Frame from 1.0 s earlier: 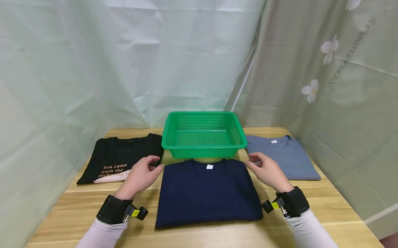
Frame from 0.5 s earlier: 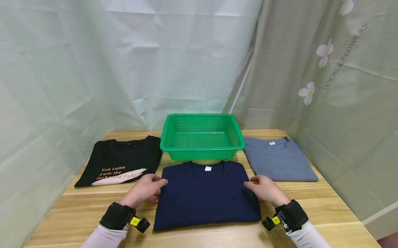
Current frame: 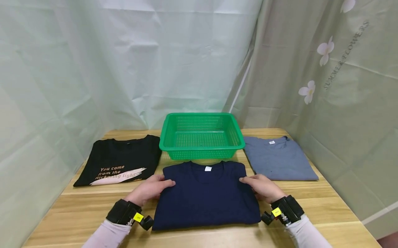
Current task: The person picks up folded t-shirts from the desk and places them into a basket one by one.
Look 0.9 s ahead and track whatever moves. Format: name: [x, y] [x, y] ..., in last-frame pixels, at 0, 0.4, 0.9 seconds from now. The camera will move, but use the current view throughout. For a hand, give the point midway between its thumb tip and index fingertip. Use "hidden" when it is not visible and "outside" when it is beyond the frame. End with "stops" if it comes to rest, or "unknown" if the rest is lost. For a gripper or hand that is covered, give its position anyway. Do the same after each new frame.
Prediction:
left hand: [167, 184] [162, 180] [159, 178]
right hand: [233, 183] [237, 178] [245, 176]

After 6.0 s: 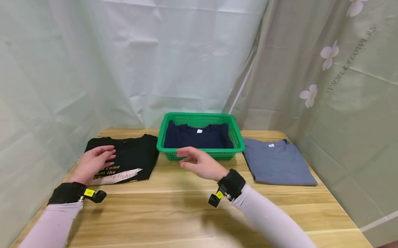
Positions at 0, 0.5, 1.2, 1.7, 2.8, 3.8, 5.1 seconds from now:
black printed t-shirt: [122, 158] [122, 158] [120, 159] [120, 163] [120, 183] [116, 199] [113, 198]
left hand: [105, 148] [86, 162] [86, 165] [87, 169] [83, 190] [70, 191] [76, 185]
right hand: [171, 159] [141, 175] [135, 181] [136, 185] [139, 210] [148, 192] [140, 184]

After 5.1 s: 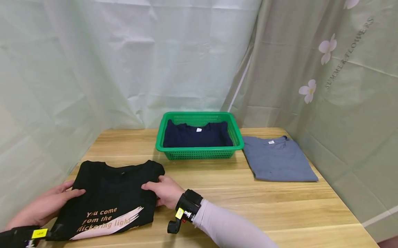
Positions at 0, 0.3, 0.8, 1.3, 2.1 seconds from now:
black printed t-shirt: [111, 198] [109, 196] [105, 186] [117, 173] [169, 159]
left hand: [75, 186] [74, 183] [58, 176] [73, 159] [126, 148]
right hand: [139, 183] [143, 181] [139, 171] [154, 153] [198, 142]

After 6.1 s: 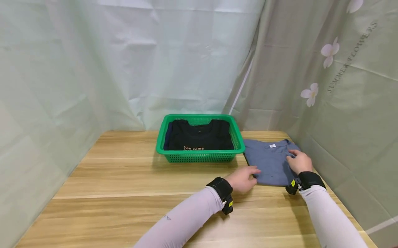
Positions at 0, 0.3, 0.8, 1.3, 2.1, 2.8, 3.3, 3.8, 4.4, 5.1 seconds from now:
gray-blue folded t-shirt: [277, 163] [276, 163] [276, 169] [277, 181] [281, 195] [287, 195] [288, 198] [292, 200] [296, 190] [274, 179]
left hand: [252, 177] [256, 186] [254, 194] [254, 209] [255, 227] [249, 189] [250, 188] [249, 185] [253, 172] [231, 158]
right hand: [283, 154] [281, 161] [282, 167] [283, 177] [287, 191] [302, 181] [302, 190] unknown

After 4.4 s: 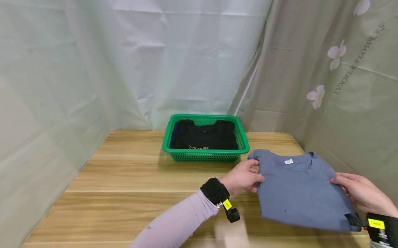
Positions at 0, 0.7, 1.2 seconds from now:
gray-blue folded t-shirt: [300, 190] [278, 179] [255, 169]
left hand: [257, 172] [235, 158] [216, 148]
right hand: [326, 177] [307, 164] [280, 159]

